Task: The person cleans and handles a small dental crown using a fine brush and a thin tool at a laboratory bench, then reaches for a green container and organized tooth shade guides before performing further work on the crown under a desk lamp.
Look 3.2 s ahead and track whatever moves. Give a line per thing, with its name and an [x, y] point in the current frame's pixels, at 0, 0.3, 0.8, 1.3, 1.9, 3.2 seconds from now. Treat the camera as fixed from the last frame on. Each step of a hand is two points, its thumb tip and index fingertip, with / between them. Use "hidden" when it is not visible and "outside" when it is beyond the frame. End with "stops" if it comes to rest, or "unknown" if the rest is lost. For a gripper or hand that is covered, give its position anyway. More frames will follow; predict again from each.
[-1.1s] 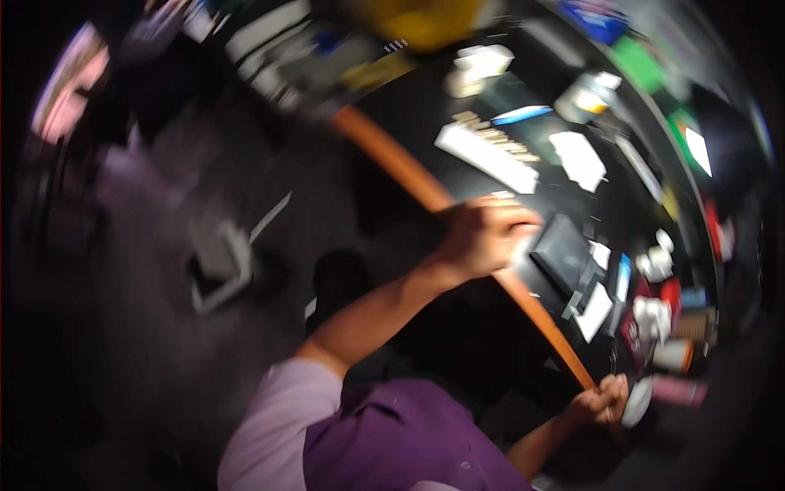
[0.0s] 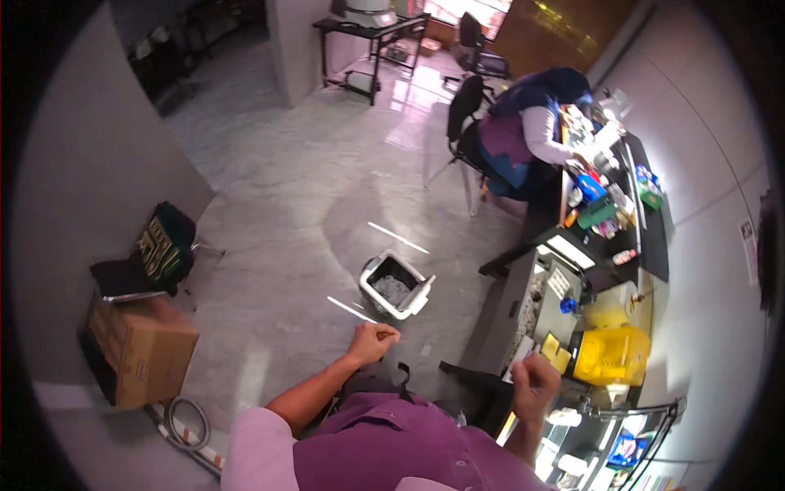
small white dental crown: [399, 336] [381, 333] hidden hidden [249, 171] [205, 71]
left hand: [398, 335]/[399, 333] [376, 327]/[377, 323] [380, 298]/[374, 298] [301, 238]/[295, 233] [247, 169]/[248, 172] [203, 70]/[203, 72]
right hand: [512, 362]/[516, 372] [426, 314]/[422, 307] [351, 271]/[345, 268] [265, 215]/[265, 213] [257, 158]/[260, 155] [211, 72]/[210, 74]

